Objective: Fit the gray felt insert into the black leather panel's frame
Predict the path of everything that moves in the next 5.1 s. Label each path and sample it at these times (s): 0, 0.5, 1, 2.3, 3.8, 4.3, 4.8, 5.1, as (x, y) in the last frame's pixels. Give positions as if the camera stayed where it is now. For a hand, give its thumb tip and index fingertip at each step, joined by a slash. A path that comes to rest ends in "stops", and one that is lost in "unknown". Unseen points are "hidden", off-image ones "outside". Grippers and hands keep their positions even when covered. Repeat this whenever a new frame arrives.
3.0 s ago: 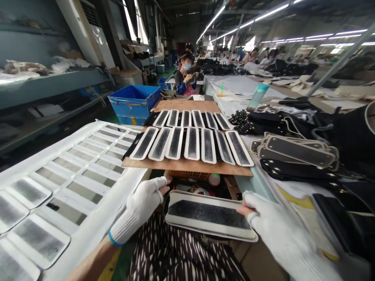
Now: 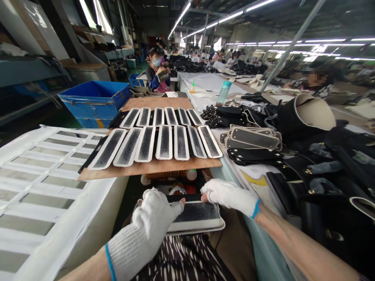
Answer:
gray felt insert with white border: (189, 215) (179, 216) (179, 218) (180, 214) stops
black leather panel: (189, 233) (179, 235) (179, 234) (176, 229) (177, 223) stops
left hand: (176, 199)/(158, 205) (150, 199)/(151, 203) (152, 204)/(152, 210) (121, 253)/(140, 242) (142, 245)/(155, 237) unknown
right hand: (205, 197)/(204, 196) (202, 197)/(197, 194) (170, 202)/(171, 208) (178, 232)/(170, 240) (175, 225)/(169, 232) (166, 245)/(161, 244) (177, 258)/(166, 241) (176, 244)/(170, 235)

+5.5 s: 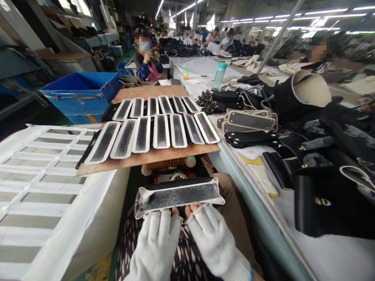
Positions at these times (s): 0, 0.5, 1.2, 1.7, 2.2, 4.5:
black leather panel: (180, 209) (182, 209) (182, 213) (188, 208) (191, 208) (176, 210)
yellow scraper tool: (261, 174) (261, 174) (261, 174) (261, 174) (261, 174) (242, 223)
left hand: (166, 225)/(174, 216) (180, 215)/(183, 213) (154, 233)/(164, 216) (145, 220)/(151, 204) (149, 211)/(152, 208) (208, 214)/(196, 180)
right hand: (192, 217)/(187, 212) (208, 215)/(203, 214) (209, 223)/(201, 208) (164, 217)/(161, 217) (154, 219)/(151, 217) (234, 214)/(240, 234)

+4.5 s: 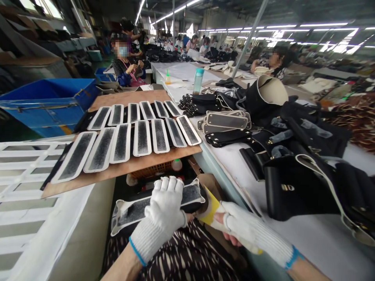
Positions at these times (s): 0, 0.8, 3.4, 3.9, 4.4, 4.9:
black leather panel: (158, 219) (159, 219) (150, 221) (156, 224) (156, 221) (157, 219)
yellow scraper tool: (224, 219) (217, 222) (205, 228) (231, 214) (225, 200) (207, 178)
left hand: (191, 216)/(179, 184) (189, 208)/(178, 186) (181, 213)/(181, 181) (184, 230)/(197, 213) unknown
right hand: (215, 212)/(222, 231) (204, 209)/(207, 217) (196, 204)/(195, 229) (222, 215)/(224, 211) (221, 204)/(224, 206) (200, 171)/(209, 173)

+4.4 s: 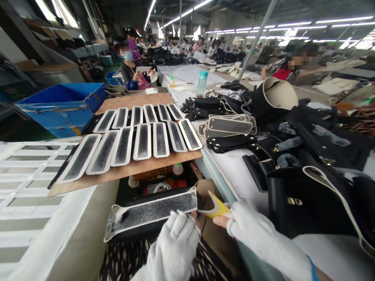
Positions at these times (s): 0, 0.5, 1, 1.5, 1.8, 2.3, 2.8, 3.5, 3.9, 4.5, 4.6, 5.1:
gray felt insert with white border: (152, 212) (151, 212) (151, 210) (150, 211) (152, 212) (152, 212) (153, 212) (149, 212) (150, 211) (155, 210) (150, 212) (144, 216)
black leather panel: (151, 228) (151, 226) (151, 223) (151, 225) (152, 225) (153, 226) (154, 226) (148, 227) (147, 225) (150, 224) (146, 227) (141, 235)
yellow scraper tool: (223, 211) (206, 185) (198, 183) (198, 187) (199, 187) (198, 187) (200, 192) (203, 195) (204, 195) (198, 190) (195, 189) (138, 192)
right hand: (218, 215)/(222, 216) (198, 177)/(208, 181) (184, 170)/(197, 174) (186, 172)/(198, 176) (184, 173)/(197, 176) (180, 175)/(193, 174) (181, 178)/(196, 178) (196, 176)/(205, 184) (202, 181)/(209, 189) (190, 178)/(200, 187) (187, 176)/(197, 186) (121, 182)/(140, 178)

